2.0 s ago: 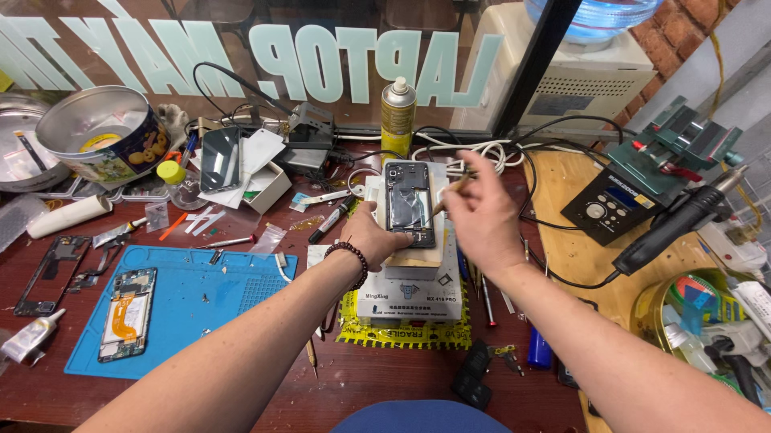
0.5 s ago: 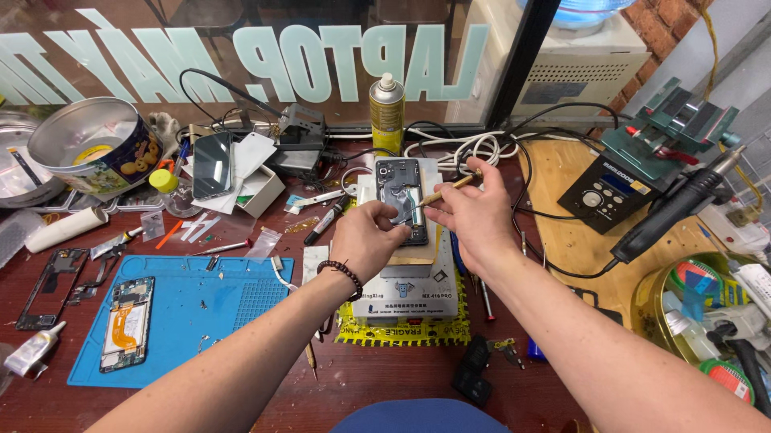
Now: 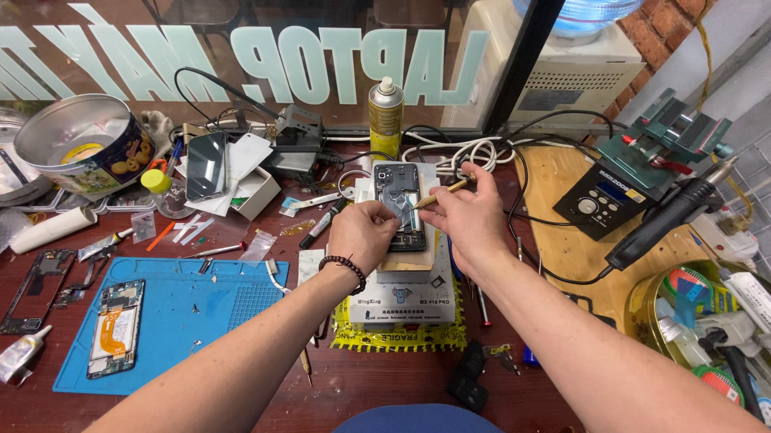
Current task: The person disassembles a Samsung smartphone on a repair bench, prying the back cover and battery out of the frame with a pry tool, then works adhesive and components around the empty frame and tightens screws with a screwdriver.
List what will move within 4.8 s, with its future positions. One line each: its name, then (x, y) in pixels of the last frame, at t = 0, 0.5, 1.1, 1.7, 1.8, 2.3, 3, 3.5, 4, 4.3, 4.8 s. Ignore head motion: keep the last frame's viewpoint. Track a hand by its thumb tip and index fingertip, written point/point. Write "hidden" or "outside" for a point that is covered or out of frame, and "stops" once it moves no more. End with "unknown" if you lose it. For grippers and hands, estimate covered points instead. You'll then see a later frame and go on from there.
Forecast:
brass precision screwdriver: (438, 195) (440, 198) (449, 196) (435, 200) (435, 200) (430, 197) (417, 194) (410, 193) (399, 195) (395, 196) (383, 200)
left hand: (396, 221)/(392, 221) (392, 221)/(390, 217) (391, 223)/(387, 209) (398, 229)/(393, 229) (399, 228)/(392, 229) (397, 233)/(392, 232) (394, 238)/(389, 237) (377, 236)/(373, 232) (388, 240)/(378, 234) stops
right hand: (438, 191)/(462, 166) (439, 194)/(461, 171) (449, 191)/(470, 170) (435, 194)/(457, 172) (435, 194)/(456, 173) (428, 196)/(447, 161) (413, 197)/(417, 156) (409, 197)/(410, 156) (398, 200)/(396, 161) (394, 205)/(385, 164) (380, 208)/(368, 178)

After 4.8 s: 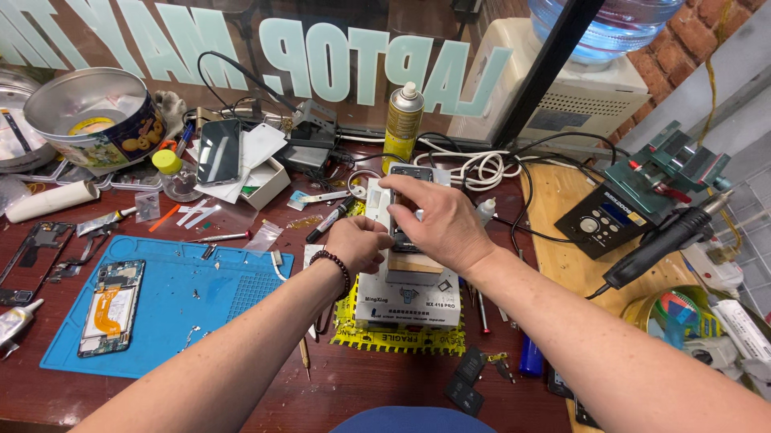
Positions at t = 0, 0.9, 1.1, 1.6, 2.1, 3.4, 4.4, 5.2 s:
brass precision screwdriver: (396, 202) (403, 197) (399, 198) hidden hidden (457, 191) (435, 187) (429, 200)
right hand: (393, 209)/(384, 179) (401, 207)/(402, 185) (399, 207)/(389, 186) (393, 208)/(405, 194) (385, 210)/(373, 181) (452, 192)/(479, 164) (428, 185)/(457, 155) (423, 201)/(453, 171)

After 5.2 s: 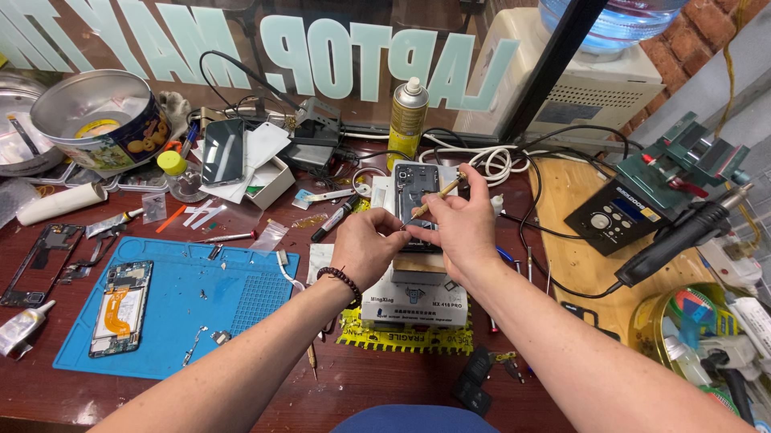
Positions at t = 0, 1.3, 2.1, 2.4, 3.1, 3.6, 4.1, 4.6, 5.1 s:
brass precision screwdriver: (435, 197) (442, 192) (422, 201) (403, 207) hidden hidden hidden (482, 192) (475, 219)
left hand: (407, 235)/(398, 233) (392, 243)/(388, 237) (403, 252)/(395, 244) (401, 248)/(394, 244) (404, 248)/(396, 243) (403, 247)/(394, 243) (403, 248)/(393, 244) (400, 238)/(385, 244) (389, 239)/(371, 246)
right hand: (428, 198)/(459, 167) (432, 200)/(457, 155) (411, 214)/(425, 165) (403, 214)/(399, 191) (405, 218)/(392, 208) (404, 214)/(391, 202) (399, 216)/(404, 202) (490, 183)/(507, 161) (472, 217)/(485, 200)

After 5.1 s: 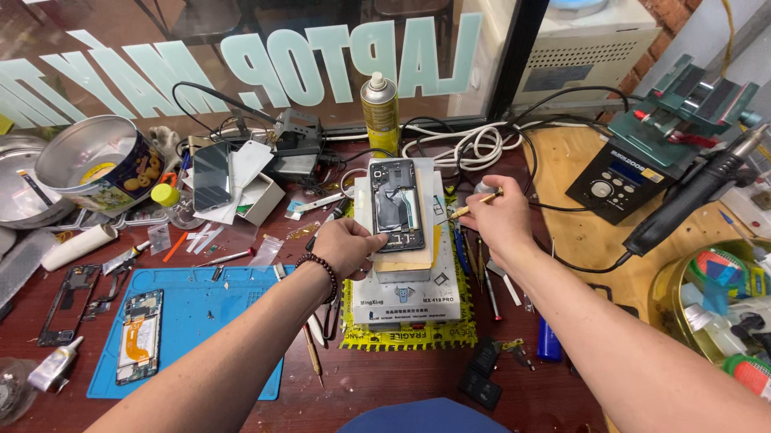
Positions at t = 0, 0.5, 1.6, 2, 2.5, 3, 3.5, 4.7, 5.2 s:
brass precision screwdriver: (475, 203) (454, 219) (437, 192) (438, 190) (440, 191) (440, 192) (432, 191) (447, 192) (440, 203)
left hand: (386, 237)/(369, 246) (380, 240)/(365, 246) (404, 227)/(398, 226) (406, 224)/(402, 226) (405, 225)/(402, 227) (406, 224)/(403, 227) (405, 229)/(399, 231) (404, 232)/(401, 225) (399, 238)/(386, 239)
right hand: (471, 201)/(483, 182) (452, 213)/(462, 193) (433, 187)/(445, 160) (437, 183)/(449, 155) (438, 184)/(449, 157) (439, 186)/(452, 159) (428, 192)/(430, 154) (444, 187)/(453, 155) (436, 205)/(430, 168)

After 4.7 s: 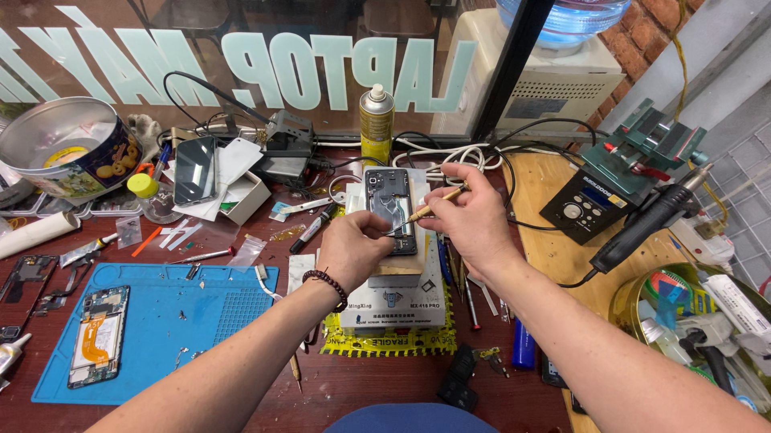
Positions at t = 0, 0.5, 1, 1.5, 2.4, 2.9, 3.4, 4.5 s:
brass precision screwdriver: (434, 204) (427, 214) (411, 219) (395, 214) (396, 216) (397, 216) (464, 200) (469, 218)
left hand: (389, 241)/(386, 233) (383, 247)/(370, 247) (386, 245)/(372, 245) (390, 247)/(372, 245) (392, 247)/(374, 245) (388, 247)/(371, 244) (384, 248)/(368, 246) (372, 246)/(357, 246)
right hand: (431, 199)/(441, 170) (424, 215)/(420, 180) (411, 219)/(404, 186) (391, 221)/(378, 193) (384, 230)/(394, 211) (391, 230)/(390, 203) (457, 196)/(470, 176) (465, 218)/(476, 197)

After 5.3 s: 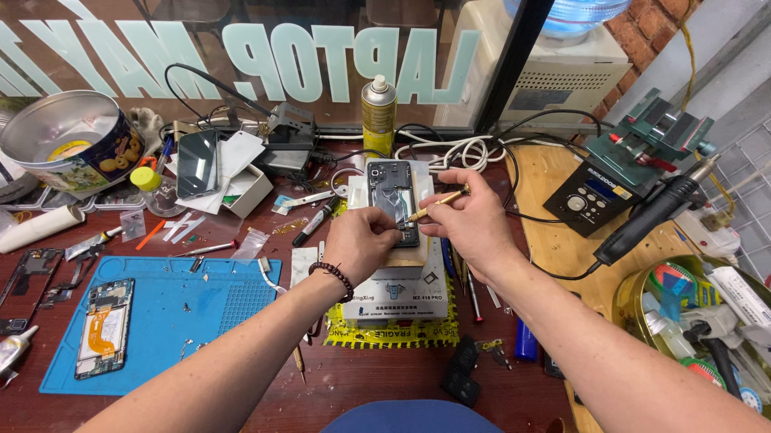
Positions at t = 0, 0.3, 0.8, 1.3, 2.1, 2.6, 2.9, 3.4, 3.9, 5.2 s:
brass precision screwdriver: (435, 206) (436, 206) (435, 206) (430, 207) (439, 212) (428, 205) (424, 206) (427, 210) (428, 213) (466, 236)
left hand: (399, 235)/(391, 231) (399, 236)/(390, 231) (397, 235)/(390, 232) (398, 236)/(390, 232) (381, 237)/(377, 233) (383, 240)/(375, 235) (387, 240)/(377, 238) (386, 239)/(377, 237) (386, 239)/(375, 238) (368, 241)/(354, 242)
right hand: (431, 205)/(439, 179) (432, 207)/(438, 179) (431, 208)/(440, 180) (425, 206)/(432, 179) (440, 215)/(435, 185) (419, 221)/(420, 188) (417, 211)/(407, 188) (418, 206)/(429, 196) (423, 208)/(435, 191) (476, 230)/(482, 223)

